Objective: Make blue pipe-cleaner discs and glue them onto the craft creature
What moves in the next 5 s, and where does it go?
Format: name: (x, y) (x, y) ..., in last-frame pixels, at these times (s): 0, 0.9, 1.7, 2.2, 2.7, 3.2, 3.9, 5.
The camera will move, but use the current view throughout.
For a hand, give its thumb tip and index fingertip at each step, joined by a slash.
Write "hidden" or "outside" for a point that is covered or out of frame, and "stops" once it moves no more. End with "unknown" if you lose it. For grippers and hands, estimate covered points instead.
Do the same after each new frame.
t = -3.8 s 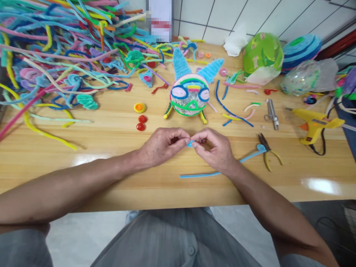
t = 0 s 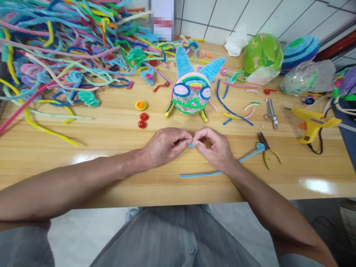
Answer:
small blue pipe-cleaner disc: (191, 145) (191, 143) (193, 137) (195, 137) (195, 138) (195, 139) (196, 139) (195, 135)
left hand: (189, 141)/(190, 144) (189, 140)/(191, 143) (189, 136)/(190, 139) (191, 137)/(189, 139) (189, 138)/(188, 141) (187, 139)/(189, 142) (191, 137)/(189, 144) (192, 129)/(188, 140)
right hand: (194, 141)/(194, 142) (194, 140)/(194, 140) (193, 140)/(194, 139) (194, 139)/(194, 135) (193, 140)/(190, 137) (194, 140)/(191, 139) (193, 141)/(192, 138) (193, 139)/(198, 133)

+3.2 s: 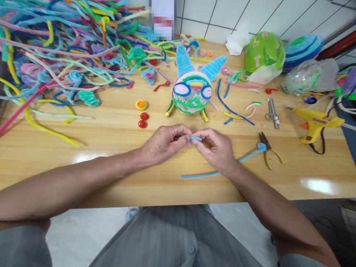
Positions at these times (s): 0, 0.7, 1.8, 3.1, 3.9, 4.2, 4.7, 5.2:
small blue pipe-cleaner disc: (196, 139) (197, 139) (197, 135) (201, 133) (202, 135) (201, 133) (198, 137) (201, 136)
left hand: (188, 139)/(189, 142) (192, 137)/(189, 144) (192, 129)/(188, 140) (196, 132)/(189, 139) (199, 139)/(192, 141) (199, 137)/(189, 139) (201, 136)/(189, 139) (168, 106)/(167, 113)
right hand: (194, 140)/(192, 139) (194, 141)/(193, 137) (194, 139)/(198, 133) (198, 138)/(200, 129) (198, 139)/(198, 132) (204, 133)/(203, 133) (197, 135)/(201, 140) (204, 133)/(205, 137)

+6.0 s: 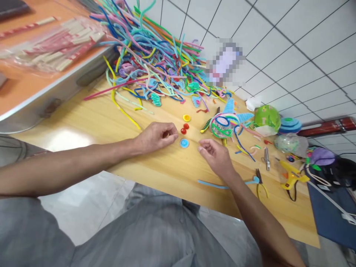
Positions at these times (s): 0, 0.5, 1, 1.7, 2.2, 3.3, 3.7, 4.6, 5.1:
small blue pipe-cleaner disc: (185, 143) (185, 144) (185, 147) (218, 150) (215, 150) (209, 152) stops
left hand: (176, 137)/(174, 140) (180, 150)/(182, 147) (185, 148)/(184, 147) (218, 154)/(209, 147) (215, 150)/(208, 146) (213, 156)/(206, 152) (212, 152)/(204, 152) (213, 154)/(204, 152) (214, 155)/(206, 152)
right hand: (198, 147)/(198, 144) (191, 147)/(186, 142) (188, 149)/(187, 147) (215, 155)/(215, 154) (216, 150)/(214, 147) (209, 150)/(209, 152) (209, 150)/(208, 150) (210, 151)/(209, 149) (210, 152)/(211, 149)

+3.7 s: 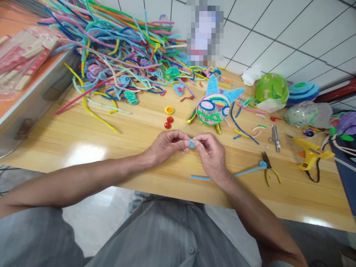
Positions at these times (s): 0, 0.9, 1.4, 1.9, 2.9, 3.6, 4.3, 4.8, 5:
right hand: (195, 141)/(194, 142) (196, 142)/(195, 140) (197, 143)/(197, 139) (196, 144)/(197, 141) (193, 148)/(194, 145) stops

